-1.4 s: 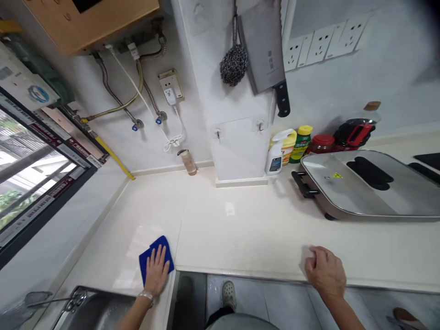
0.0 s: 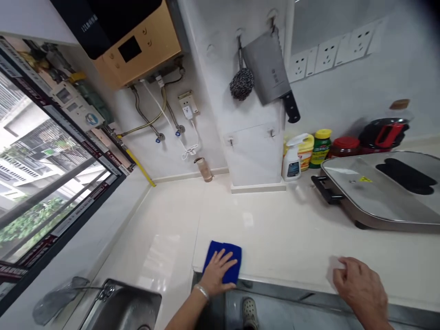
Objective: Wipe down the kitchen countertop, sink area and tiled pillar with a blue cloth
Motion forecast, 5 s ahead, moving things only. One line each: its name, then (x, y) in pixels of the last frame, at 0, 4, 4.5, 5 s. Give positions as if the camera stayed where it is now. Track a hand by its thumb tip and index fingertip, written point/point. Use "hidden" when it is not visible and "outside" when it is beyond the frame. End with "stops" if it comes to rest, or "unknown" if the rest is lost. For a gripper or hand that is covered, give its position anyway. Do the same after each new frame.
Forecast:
blue cleaning cloth: (223, 262) (222, 177) (220, 191) (242, 211)
left hand: (236, 290)/(237, 261) (228, 178)/(229, 173) (227, 194)/(228, 187) (252, 218)/(252, 207)

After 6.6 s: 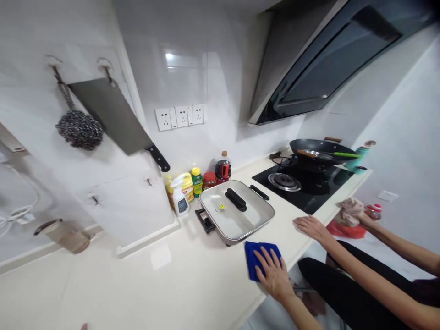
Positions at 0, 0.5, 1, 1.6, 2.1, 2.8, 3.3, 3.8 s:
blue cleaning cloth: (263, 260) (275, 238) (274, 260) (200, 322) outside (257, 278) (202, 259) (194, 224)
right hand: (259, 268)/(255, 253) (268, 240)/(269, 231) (274, 269)/(268, 253) outside/(189, 311) outside (254, 292)/(250, 272) (193, 270)/(196, 250) (188, 229)/(190, 217)

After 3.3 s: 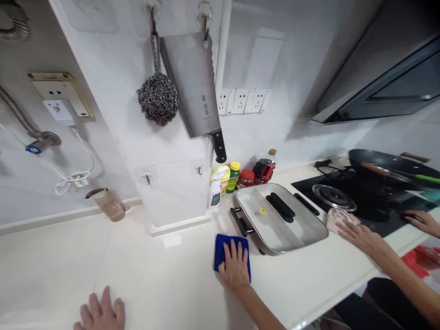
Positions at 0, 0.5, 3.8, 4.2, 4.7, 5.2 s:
blue cleaning cloth: (232, 256) (224, 217) (247, 285) (232, 262) (217, 229) (202, 267)
right hand: (221, 263)/(226, 244) (218, 221)/(220, 209) (242, 295)/(240, 276) (224, 268)/(230, 254) (210, 231)/(216, 222) (203, 271)/(207, 255)

